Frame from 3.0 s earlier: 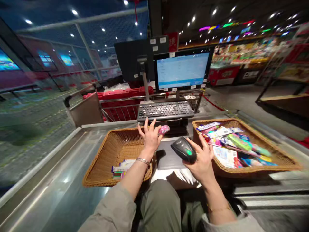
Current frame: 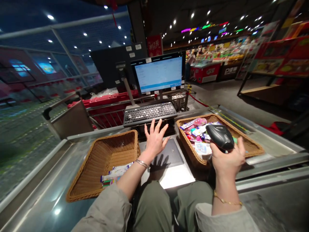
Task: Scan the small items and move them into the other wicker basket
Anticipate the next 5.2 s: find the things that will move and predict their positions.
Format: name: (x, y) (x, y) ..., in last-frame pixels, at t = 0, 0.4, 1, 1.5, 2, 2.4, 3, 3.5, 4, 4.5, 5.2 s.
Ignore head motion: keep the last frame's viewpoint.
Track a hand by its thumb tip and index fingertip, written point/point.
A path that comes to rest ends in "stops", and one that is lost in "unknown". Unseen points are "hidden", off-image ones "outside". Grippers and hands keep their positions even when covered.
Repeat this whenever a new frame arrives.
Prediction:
black handheld barcode scanner: (220, 137) (194, 138) (180, 139) (182, 139) (183, 139) (182, 139) (181, 139) (177, 141) (169, 144) stops
slim white box with blue end: hidden hidden hidden hidden (125, 165) (123, 159) (123, 149) (134, 136) (149, 130) (155, 129) (157, 128)
left hand: (168, 137)/(168, 126) (131, 150)/(131, 140) (113, 176)/(115, 171) (113, 181)/(115, 176) (119, 166)/(116, 167) (120, 160)/(116, 162) (117, 154)/(116, 152) (126, 142)/(125, 138) (144, 137)/(142, 132) (150, 135)/(149, 131) (152, 134)/(150, 130)
right hand: (211, 142)/(223, 137) (186, 144)/(197, 136) (174, 146)/(184, 137) (176, 146)/(184, 138) (177, 146)/(184, 138) (176, 146)/(185, 137) (175, 145)/(182, 140) (172, 147)/(180, 135) (168, 151)/(171, 143) (167, 152)/(169, 146) (168, 151)/(171, 142)

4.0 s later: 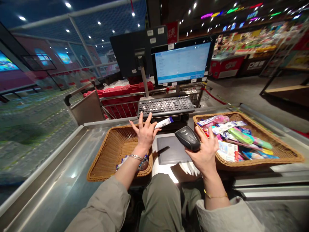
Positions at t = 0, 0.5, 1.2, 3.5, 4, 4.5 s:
slim white box with blue end: (164, 122) (170, 122) (172, 121) (241, 99) (232, 118) (232, 118)
left hand: (159, 129)/(158, 124) (167, 128)/(165, 124) (168, 126)/(167, 122) (236, 106)/(234, 98) (208, 115)/(208, 102) (153, 132)/(155, 125)

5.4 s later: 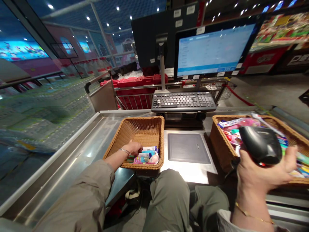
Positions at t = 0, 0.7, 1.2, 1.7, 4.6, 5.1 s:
black handheld barcode scanner: (260, 145) (258, 144) (247, 141) (238, 141) (297, 158) (255, 144)
slim white box with blue end: (147, 149) (146, 140) (154, 117) (181, 102) (253, 132) (253, 132)
left hand: (136, 156)/(138, 154) (142, 143)/(142, 140) (148, 120)/(149, 117) (172, 109)/(173, 104) (238, 125)/(236, 107) (197, 125)/(197, 113)
right hand: (232, 149)/(268, 144) (233, 148)/(268, 143) (231, 145)/(264, 138) (223, 145)/(256, 135) (263, 155)/outside (237, 147)/(266, 141)

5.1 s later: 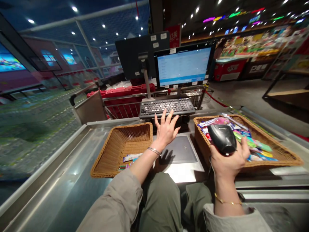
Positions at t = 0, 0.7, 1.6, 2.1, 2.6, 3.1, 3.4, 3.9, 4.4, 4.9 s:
black handheld barcode scanner: (222, 139) (206, 137) (207, 138) (206, 138) (199, 139) (194, 140) (193, 140) (193, 141) (215, 137) (259, 141)
slim white box with blue end: (133, 156) (133, 156) (137, 148) (137, 128) (166, 123) (177, 121) (177, 121) (177, 120) (192, 117) (216, 120)
left hand: (179, 127)/(178, 117) (132, 155)/(136, 147) (133, 149)/(133, 148) (132, 134)/(134, 130) (158, 129)/(159, 125) (169, 128)/(169, 123) (169, 128)/(170, 123) (169, 128)/(170, 123) (181, 125)/(182, 121) (201, 127)/(203, 122)
right hand: (210, 142)/(230, 134) (195, 143)/(211, 134) (197, 143)/(213, 134) (197, 143)/(212, 134) (193, 144)/(207, 132) (190, 145)/(200, 133) (190, 146)/(195, 136) (190, 146)/(195, 136) (209, 142)/(222, 131) (246, 144)/(265, 137)

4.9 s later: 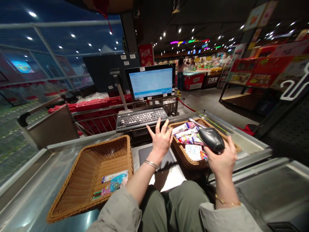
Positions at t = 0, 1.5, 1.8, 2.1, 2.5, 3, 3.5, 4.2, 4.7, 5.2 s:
black handheld barcode scanner: (211, 140) (202, 136) (185, 135) (175, 138) (173, 140) (174, 141) (173, 141) (170, 143) (166, 144) (167, 145)
slim white box with blue end: (180, 128) (187, 134) stops
slim white box with blue end: (114, 176) (114, 176) (114, 176) (114, 176) (114, 176) (114, 168) (110, 154) (126, 136) (146, 133) (150, 132)
left hand: (172, 134)/(173, 130) (143, 141)/(142, 135) (121, 154)/(122, 151) (113, 166)/(115, 163) (112, 179)/(115, 174) (113, 173)/(114, 171) (109, 160)/(110, 157) (124, 145)/(125, 139) (142, 140)/(143, 135) (145, 140)/(146, 135)
right hand: (204, 144)/(215, 136) (196, 141)/(205, 135) (179, 141)/(186, 133) (170, 144)/(176, 136) (169, 146)/(174, 140) (170, 147)/(175, 141) (169, 147)/(174, 142) (167, 149)/(174, 137) (165, 151)/(168, 147) (165, 151)/(167, 145)

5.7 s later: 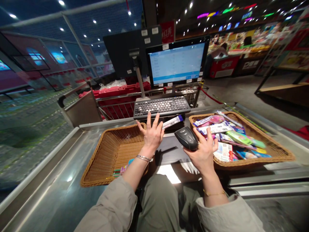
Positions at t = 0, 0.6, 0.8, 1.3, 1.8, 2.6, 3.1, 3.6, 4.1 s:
black handheld barcode scanner: (186, 138) (188, 138) (194, 137) (219, 137) (259, 140) (263, 142) (232, 136) (202, 136) (194, 137)
slim white box with blue end: (172, 121) (172, 121) (174, 121) (193, 118) (217, 119) (223, 125) (208, 129) stops
left hand: (164, 129)/(165, 124) (164, 129)/(164, 124) (165, 128)/(166, 123) (179, 126)/(181, 120) (197, 126)/(199, 121) (201, 128)/(202, 117) (160, 137)/(162, 129) (133, 150)/(135, 145) (136, 165)/(137, 158)
right hand: (184, 145)/(187, 141) (186, 144)/(189, 138) (190, 144)/(196, 133) (211, 141)/(227, 129) (245, 143)/(263, 139) (246, 146)/(263, 142) (223, 142)/(237, 137) (195, 142)/(204, 135) (187, 144)/(195, 136)

